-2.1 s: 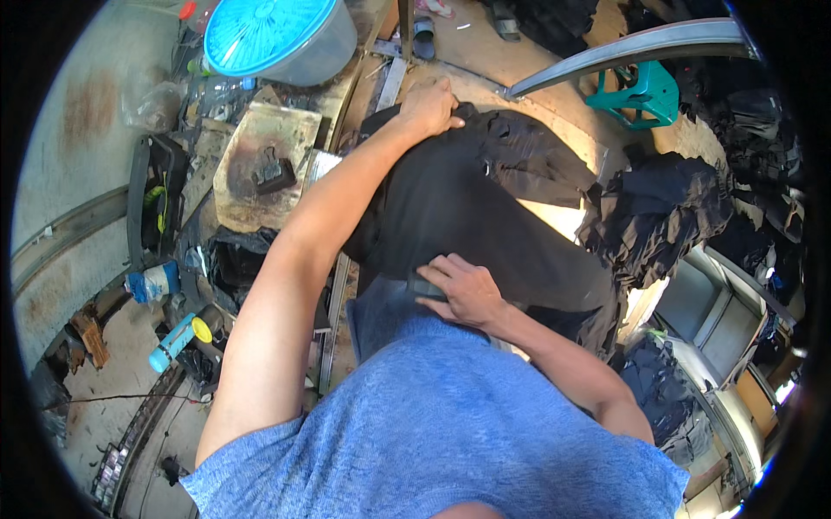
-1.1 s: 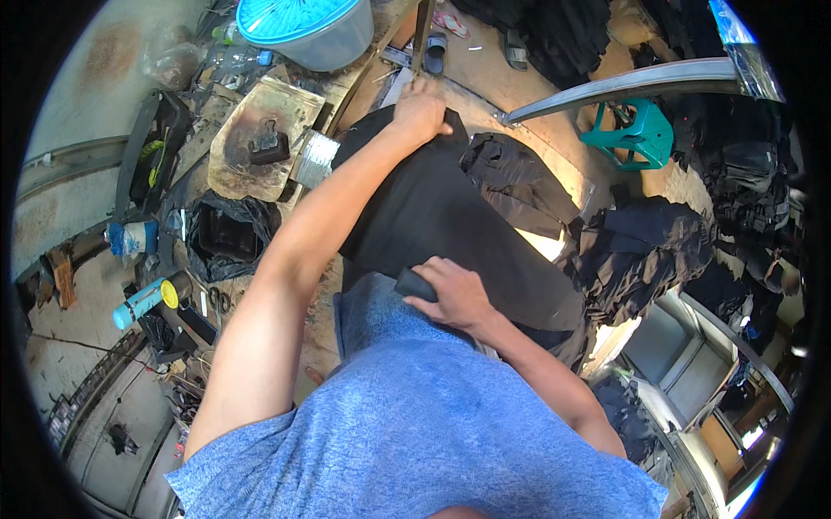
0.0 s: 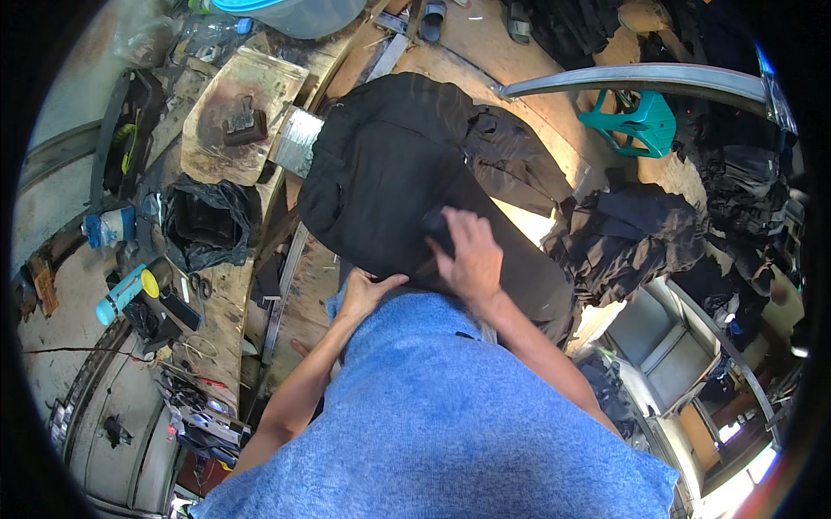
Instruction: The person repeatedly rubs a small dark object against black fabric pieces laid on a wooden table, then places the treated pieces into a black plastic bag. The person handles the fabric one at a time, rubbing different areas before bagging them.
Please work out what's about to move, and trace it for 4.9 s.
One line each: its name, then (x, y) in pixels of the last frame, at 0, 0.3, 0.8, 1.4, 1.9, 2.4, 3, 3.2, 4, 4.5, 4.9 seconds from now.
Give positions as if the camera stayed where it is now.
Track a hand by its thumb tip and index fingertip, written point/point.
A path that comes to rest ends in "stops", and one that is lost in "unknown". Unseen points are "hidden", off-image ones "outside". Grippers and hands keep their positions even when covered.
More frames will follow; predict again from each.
black trousers: (403, 188) (404, 184) (402, 194) (416, 217) (420, 224) (417, 214) (423, 204) stops
dark sanding block: (439, 228) (474, 190) (470, 195) (492, 263) (505, 268) (525, 267) (177, 122) (186, 114) stops
brown sponge with binder clip: (244, 126) (244, 126) (244, 126) (244, 126) (244, 126) (244, 126) (244, 126) (244, 126) (214, 209) (253, 114) (426, 156)
left hand: (408, 275)/(398, 275) (421, 284)/(405, 256) (421, 283)/(404, 255) (448, 291)/(440, 289) (471, 293)/(459, 270) (474, 296)/(462, 270) (341, 265)/(335, 259) (337, 291)/(334, 290) (295, 298)/(289, 290) (388, 216)/(394, 197) (360, 170)/(372, 136)
right hand: (429, 240)/(444, 204) (465, 213)/(486, 186) (465, 209)/(480, 181) (498, 275)/(492, 249) (505, 278)/(500, 252) (532, 281)/(525, 256) (200, 115)/(188, 87) (212, 107)/(203, 67) (221, 213)/(209, 191) (252, 127)/(275, 93) (412, 164)/(434, 149)

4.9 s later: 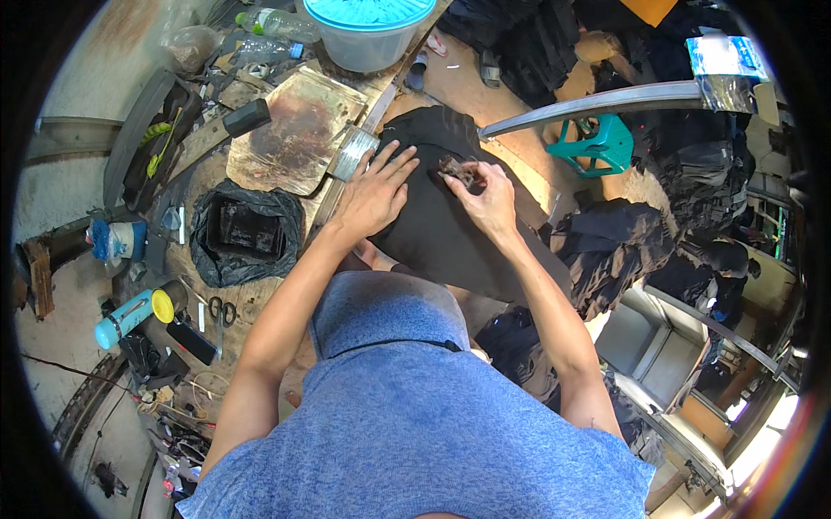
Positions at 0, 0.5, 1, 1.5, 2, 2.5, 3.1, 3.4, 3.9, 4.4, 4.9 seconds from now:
black trousers: (441, 221) (441, 221) (441, 221) (441, 221) (441, 221) (441, 221) (441, 221) (441, 221) (458, 189) (451, 222) (457, 237)
brown sponge with binder clip: (461, 174) (437, 219) (476, 187) (501, 181) (507, 177) (518, 238) (542, 242) (541, 265) (301, 153) (303, 145) (303, 145)
left hand: (403, 189)/(413, 160) (398, 187)/(412, 159) (397, 183)/(407, 158) (395, 181)/(406, 157) (396, 184)/(391, 152) (357, 309)/(340, 297) (348, 293)/(337, 285) (333, 250)/(322, 238) (393, 233)/(377, 220) (363, 142)/(370, 142) (378, 153)/(373, 145)
right hand: (449, 182)/(463, 170) (429, 225)/(441, 213) (467, 200)/(480, 188) (490, 190)/(505, 181) (497, 187)/(510, 177) (515, 245)/(522, 229) (542, 249)/(543, 233) (544, 273)/(540, 257) (304, 173)/(308, 135) (494, 234)/(501, 243) (552, 291)/(540, 292)

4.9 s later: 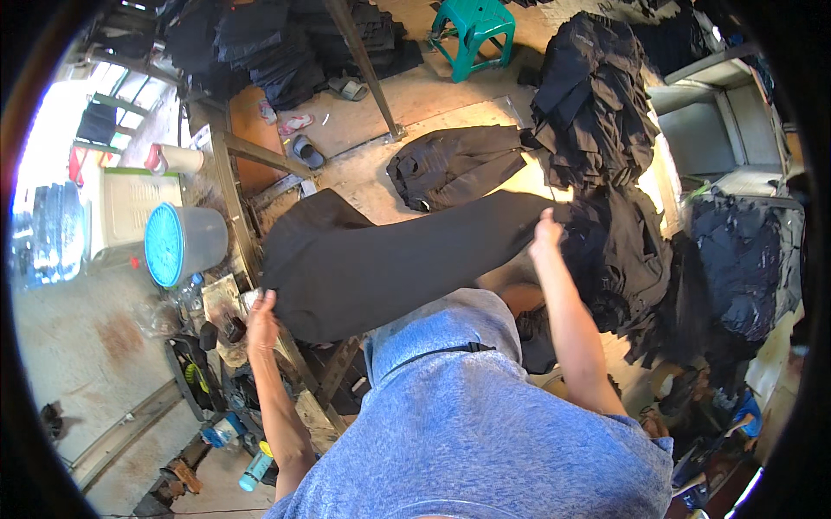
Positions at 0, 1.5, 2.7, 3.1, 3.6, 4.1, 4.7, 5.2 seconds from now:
black trousers: (390, 266) (462, 125) stops
black trousers: (535, 340) (535, 340) (533, 333) (531, 334) (546, 346) (611, 277) (417, 239) (368, 274)
left hand: (271, 289)/(273, 281) (371, 218)/(362, 228) (548, 302)/(551, 265) unknown
right hand: (546, 203)/(542, 211) (544, 296)/(540, 301) (573, 331)/(573, 330) (547, 332)/(557, 317) (567, 360)/(571, 351) (642, 262)/(655, 267) (333, 199)/(348, 186) (236, 273)/(231, 255)

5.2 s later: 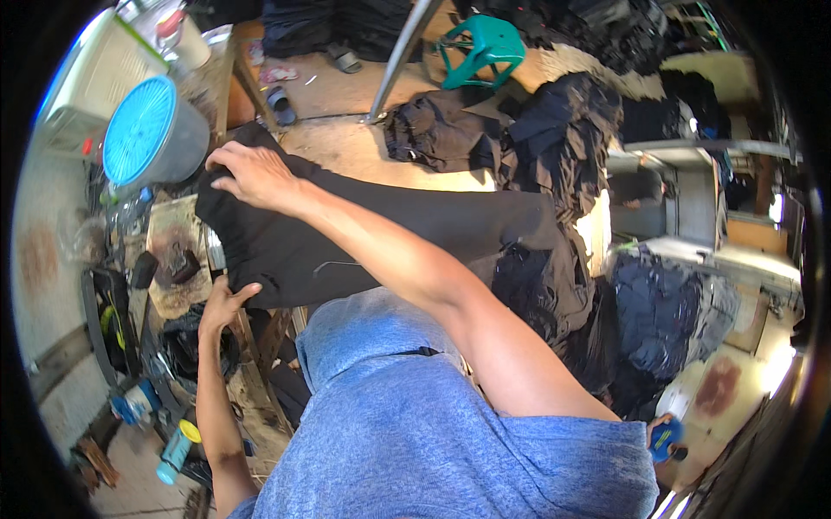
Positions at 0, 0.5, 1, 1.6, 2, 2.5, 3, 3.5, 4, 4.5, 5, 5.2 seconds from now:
black trousers: (364, 234) (333, 236) (336, 229) (244, 208) (244, 208) (310, 234) (317, 242) (326, 244) (349, 213) (353, 230) (360, 223) (355, 240)
dark sanding block: (144, 270) (144, 270) (144, 270) (144, 270) (125, 262) (304, 183) (301, 182) (289, 203) (302, 259) (325, 295) (350, 286) (342, 181)
left hand: (255, 289)/(248, 286) (292, 305)/(258, 312) (299, 281)/(280, 263) (322, 248)/(286, 214) (299, 172)/(272, 161) (316, 161)/(310, 157) (319, 158)/(314, 145) (322, 155)/(315, 143) (322, 153)/(316, 142) (318, 155)/(310, 141) (316, 156)/(306, 145) (315, 159)/(306, 148)
right hand: (215, 190)/(215, 168) (515, 232)/(511, 237) (527, 217)/(515, 234) (171, 291)/(162, 275) (138, 282)/(126, 246) (306, 204)/(309, 171) (304, 215)/(309, 189) (293, 219)/(295, 188) (309, 270)/(299, 237) (342, 310)/(328, 283) (364, 302)/(346, 275) (337, 194)/(346, 167)

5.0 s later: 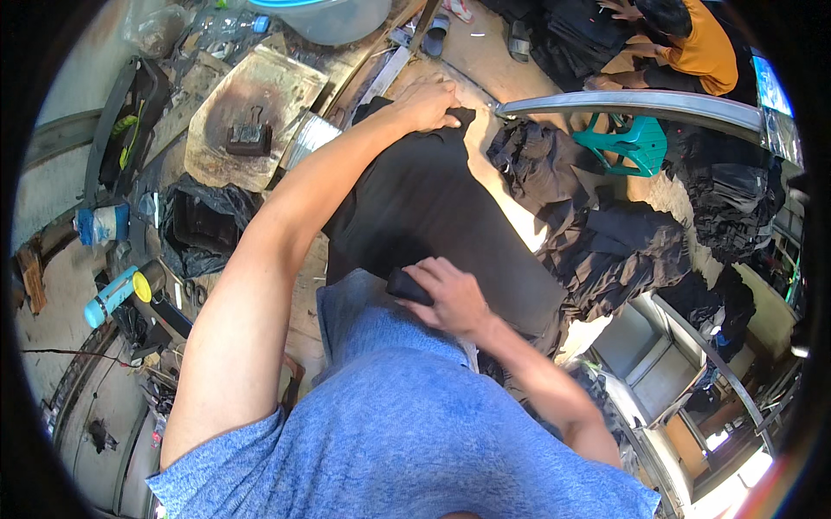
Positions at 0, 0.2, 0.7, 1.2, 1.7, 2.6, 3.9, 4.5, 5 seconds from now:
black trousers: (441, 214) (423, 222) (425, 209) (416, 208) (427, 209) (421, 214) (426, 227) (415, 212) (415, 212)
dark sanding block: (409, 287) (477, 189) (444, 251) (442, 253) (433, 276) (474, 273) (524, 268) (327, 107) (230, 45)
brown sponge with binder clip: (248, 138) (248, 138) (248, 138) (248, 138) (248, 138) (248, 138) (248, 138) (248, 138) (271, 125)
left hand: (456, 126)/(454, 107) (453, 127)/(451, 109) (360, 204)/(299, 208) (401, 281)/(379, 292) (418, 283)/(405, 281) (443, 302)/(436, 283) (450, 293)/(446, 293) (370, 263)/(367, 250) (324, 302)/(321, 299)
right hand: (406, 303)/(408, 267) (460, 192)/(487, 174) (444, 269)/(454, 239) (434, 270)/(447, 240) (433, 282)/(446, 251) (472, 285)/(473, 253) (526, 280)/(523, 255) (328, 135)/(326, 97) (277, 117)/(289, 73)

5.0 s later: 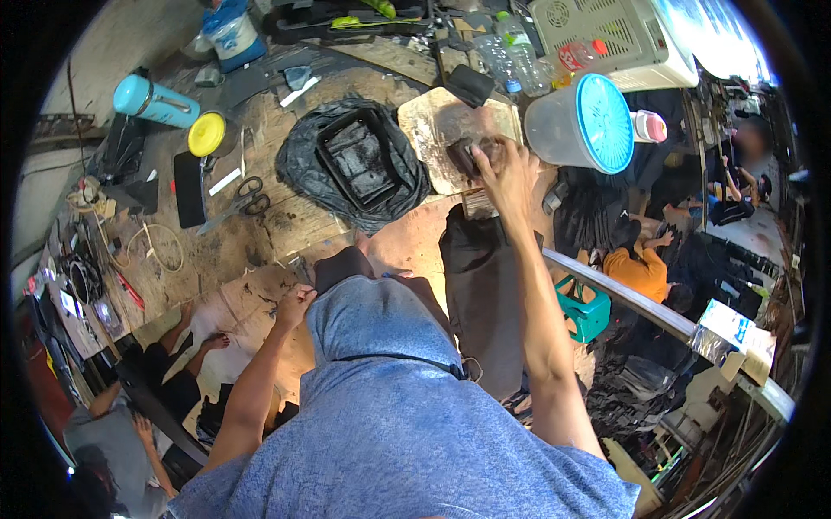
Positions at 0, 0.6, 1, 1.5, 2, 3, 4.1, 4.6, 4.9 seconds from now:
brown sponge with binder clip: (470, 156) (361, 159) (403, 155) (553, 249) (469, 300) (515, 300) (540, 299) (527, 307) (500, 347)
left hand: (313, 294)/(309, 289) (346, 285)/(345, 276) (401, 293)/(406, 284) (481, 254)/(500, 243) (480, 247)/(504, 240) unknown
right hand: (474, 154)/(505, 139) (352, 171)/(369, 147) (392, 160)/(417, 141) (546, 250)/(549, 246) (464, 294)/(481, 290) (506, 300)/(520, 296) (531, 297)/(542, 301) (520, 310)/(531, 306) (496, 354)/(508, 346)

